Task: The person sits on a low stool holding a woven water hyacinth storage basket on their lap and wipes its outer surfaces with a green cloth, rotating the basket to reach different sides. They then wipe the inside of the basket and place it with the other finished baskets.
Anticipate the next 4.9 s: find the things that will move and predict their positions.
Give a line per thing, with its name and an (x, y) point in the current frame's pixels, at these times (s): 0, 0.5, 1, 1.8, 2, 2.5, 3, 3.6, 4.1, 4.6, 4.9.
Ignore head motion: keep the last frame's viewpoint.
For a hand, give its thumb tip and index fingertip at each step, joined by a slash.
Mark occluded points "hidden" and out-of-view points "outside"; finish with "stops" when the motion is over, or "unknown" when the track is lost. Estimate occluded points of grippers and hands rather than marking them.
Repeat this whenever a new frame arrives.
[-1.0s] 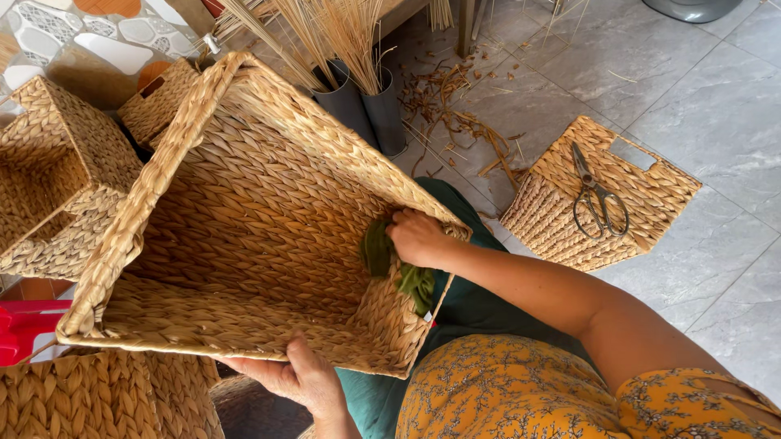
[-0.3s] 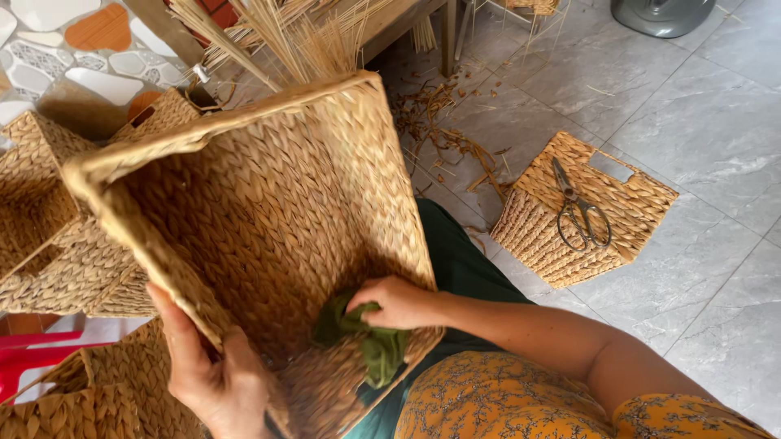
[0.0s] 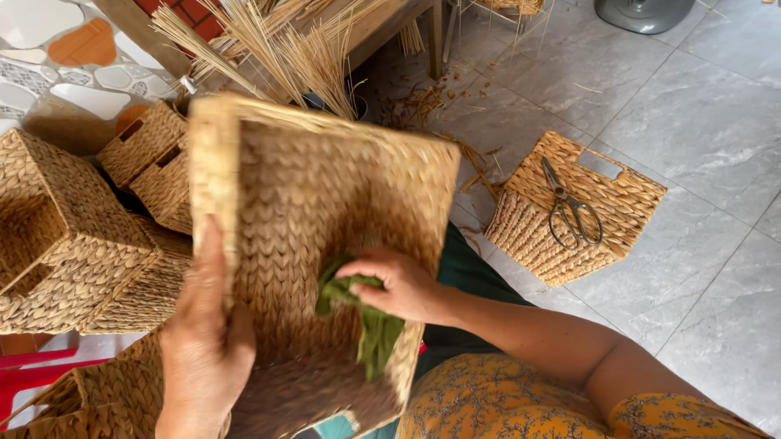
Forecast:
large rectangular woven basket: (317, 262) (369, 268) (357, 270) (337, 277) (336, 279) (341, 276) (347, 275) (362, 266) (368, 258) (371, 254) (377, 256)
green cloth: (362, 307) (394, 272) (363, 304) (408, 255) (371, 291) (352, 324) (378, 286) (412, 266) (350, 319) (431, 244) (411, 263)
left hand: (227, 308)/(210, 226) (279, 352)/(217, 325) (281, 398)/(232, 391) (240, 401)/(183, 389) (235, 401)/(179, 387) (245, 399)/(186, 374) (243, 393)/(191, 379) (251, 384)/(202, 363) (259, 377)/(213, 363) (263, 373)/(209, 353) (267, 376)/(204, 358)
right hand: (354, 295)/(342, 282) (402, 294)/(399, 274) (381, 334)/(360, 332) (433, 266)/(439, 262) (400, 307)/(403, 309) (386, 323)/(375, 320) (408, 301)/(398, 299) (444, 267)/(437, 262) (369, 344)/(366, 343) (461, 247)/(458, 240) (431, 276)/(422, 267)

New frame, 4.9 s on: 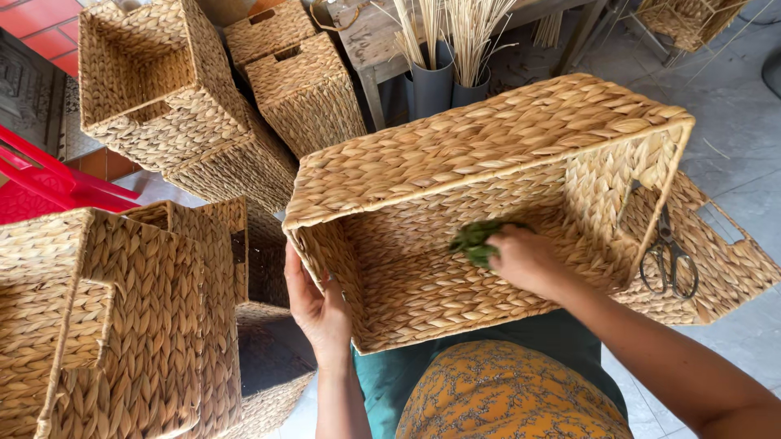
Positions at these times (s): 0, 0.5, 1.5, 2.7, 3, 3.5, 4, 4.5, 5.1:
large rectangular woven basket: (478, 213) (443, 222) (458, 219) (463, 216) (466, 217) (460, 211) (462, 214) (463, 212) (411, 219)
green cloth: (482, 240) (376, 308) (386, 296) (485, 238) (466, 245) (408, 283) (447, 254) (436, 264) (458, 248)
left hand: (333, 278)/(291, 236) (310, 291)/(261, 255) (330, 287)/(278, 246) (329, 286)/(283, 244) (327, 288)/(281, 247) (325, 280)/(280, 242) (321, 276)/(277, 237) (331, 273)/(284, 235) (252, 249)/(220, 201)
right hand: (497, 260)/(489, 249) (394, 316)/(388, 308) (411, 308)/(398, 301) (515, 244)/(512, 242) (493, 257)/(491, 256) (435, 295)/(425, 290) (477, 268)/(473, 269) (468, 277)/(456, 271) (469, 253)/(459, 239)

